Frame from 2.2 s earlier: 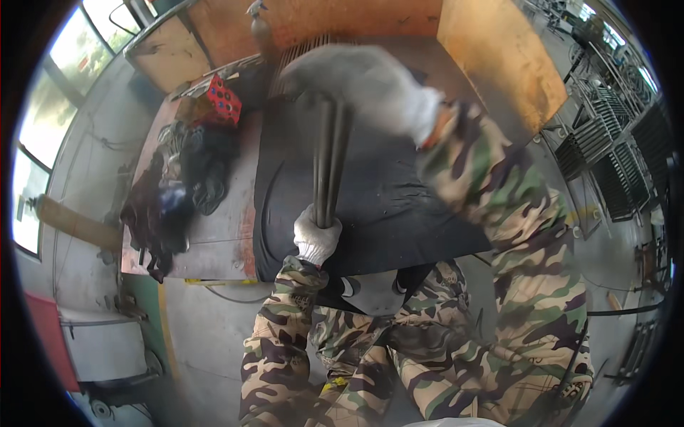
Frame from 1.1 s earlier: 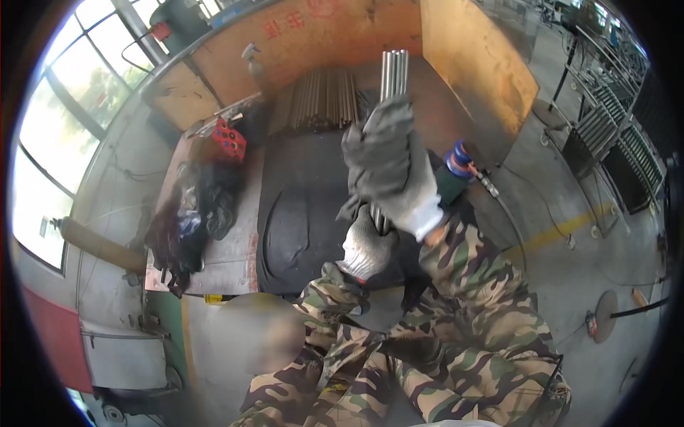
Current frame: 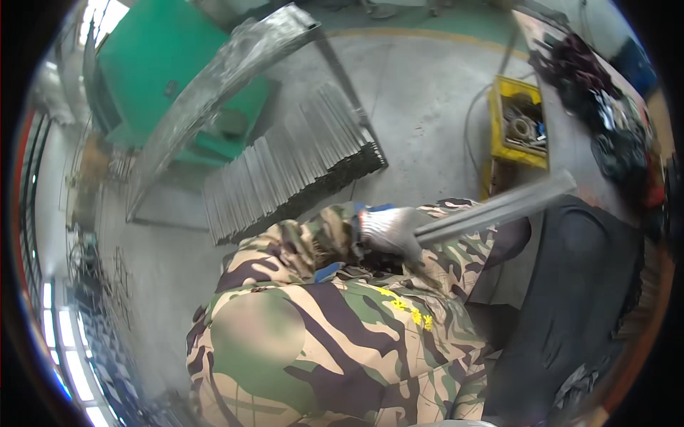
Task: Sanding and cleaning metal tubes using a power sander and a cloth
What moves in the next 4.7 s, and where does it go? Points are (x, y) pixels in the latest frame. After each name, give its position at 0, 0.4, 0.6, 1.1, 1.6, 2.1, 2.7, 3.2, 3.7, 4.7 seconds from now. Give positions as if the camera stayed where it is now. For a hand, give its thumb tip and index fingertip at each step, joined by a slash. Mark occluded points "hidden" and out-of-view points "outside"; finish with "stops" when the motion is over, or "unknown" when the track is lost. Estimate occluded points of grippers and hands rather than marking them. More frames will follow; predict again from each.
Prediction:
bundle of shiny metal tubes: (486, 212) (353, 186) (319, 167) (285, 159) (274, 161) hidden hidden hidden hidden hidden
grey cloth: (577, 386) (577, 386) (577, 386) (577, 386) (577, 386) (577, 386) (577, 386) (567, 392) (599, 382) (599, 382)
left hand: (414, 257)/(427, 242) (354, 236)/(350, 236) (339, 206)/(340, 212) (339, 192)/(334, 192) (304, 184)/(294, 177) (338, 181)/(322, 170) (524, 208)/(548, 189) (565, 230)/(586, 220) (561, 253)/(586, 245) (556, 257)/(583, 252)

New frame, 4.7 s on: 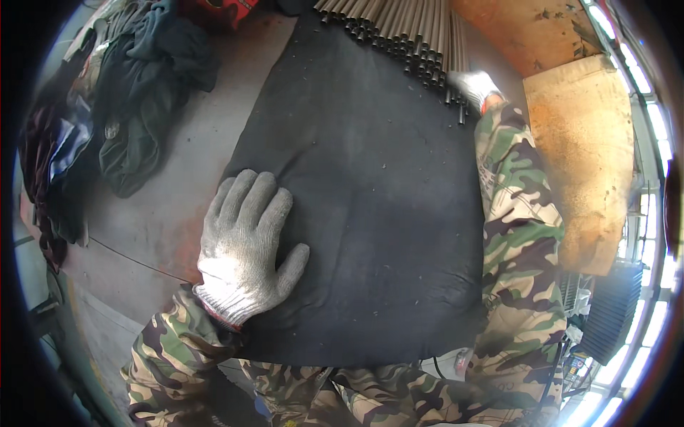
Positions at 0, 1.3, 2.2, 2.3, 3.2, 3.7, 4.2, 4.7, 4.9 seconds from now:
bundle of dull metal tubes: (457, 64) (502, 83) (431, 139) (435, 151) (440, 130) (409, 111) (380, 104) (343, 141) (358, 114)
single metal tube: hidden hidden (464, 136) (472, 148) (473, 140) (458, 121) (424, 71) (377, 6) hidden
left hand: (290, 249)/(286, 191) (280, 227)/(273, 178) (466, 209)/(467, 159) (466, 218)/(471, 164) (475, 196)/(472, 156) (459, 187)/(440, 159) (425, 174)/(414, 148) (412, 201)/(400, 169) (420, 190)/(411, 155)
right hand: (451, 74)/(456, 81) (505, 93)/(496, 98) (378, 218)/(371, 150) (392, 234)/(382, 154) (407, 203)/(390, 172) (409, 199)/(385, 168) (407, 86)/(398, 93) (358, 16)/(361, 23) (402, 65)/(386, 53)

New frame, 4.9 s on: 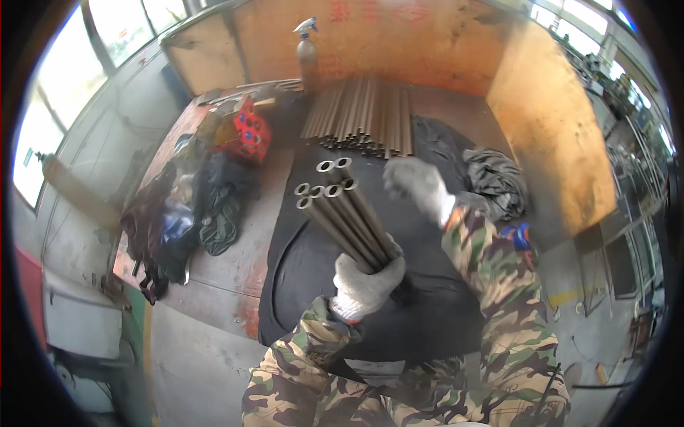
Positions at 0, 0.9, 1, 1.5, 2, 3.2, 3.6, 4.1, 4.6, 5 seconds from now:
bundle of dull metal tubes: (351, 224) (350, 229) (338, 228) (370, 268) (373, 267) (382, 278) (373, 277) (380, 272) stops
green scouring pad: (490, 259) (490, 259) (490, 259) (490, 259) (490, 259) (490, 259) (493, 254) (498, 245) (479, 254) (466, 262)
left hand: (392, 262)/(385, 242) (393, 259)/(387, 240) (386, 254)/(379, 237) (291, 244)/(299, 242) (313, 254)/(307, 251) (324, 299)/(309, 250) (316, 303)/(302, 256) (321, 296)/(305, 249) stops
right hand: (390, 181)/(385, 172) (364, 272)/(364, 259) (357, 283)/(361, 265) (438, 285)/(433, 269) (447, 268)/(438, 252) (443, 262)/(439, 236) (466, 271)/(466, 250) (509, 231)/(507, 212) (484, 244)/(485, 229) (478, 247)/(480, 231)

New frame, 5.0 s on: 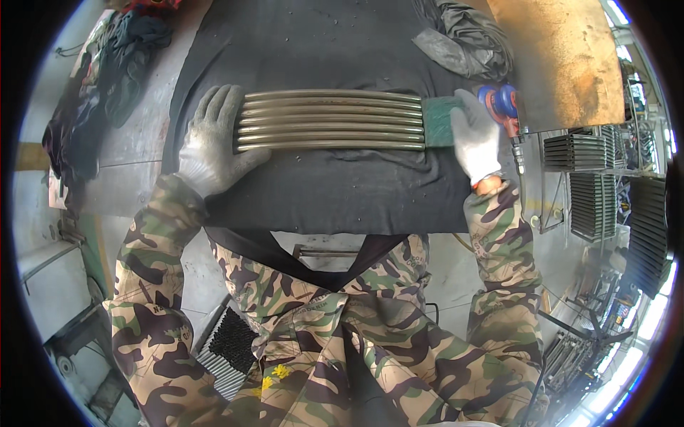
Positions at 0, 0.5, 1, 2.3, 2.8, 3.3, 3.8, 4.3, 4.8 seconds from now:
bundle of dull metal tubes: (331, 118) (336, 124) (329, 122) (311, 117) (311, 116) (317, 129) stops
green scouring pad: (441, 122) (474, 55) (467, 58) stops
blue pneumatic sander: (499, 106) (499, 106) (499, 106) (469, 112) (411, 120) (406, 111) (405, 114) (400, 123) (395, 136)
left hand: (254, 150)/(235, 87) (256, 157)/(235, 92) (256, 151)/(236, 88) (413, 215)/(426, 157) (320, 112)/(301, 64) (336, 131)/(313, 84) (333, 127)/(310, 83) (333, 134)/(311, 88) (336, 125)/(317, 87)
right hand: (457, 109)/(460, 92) (465, 34)/(471, 25) (490, 74)/(499, 62) (471, 102)/(479, 86) (413, 105)/(419, 86) (404, 101)/(411, 87) (404, 108)/(409, 91) (395, 120)/(400, 103) (389, 122)/(392, 107)

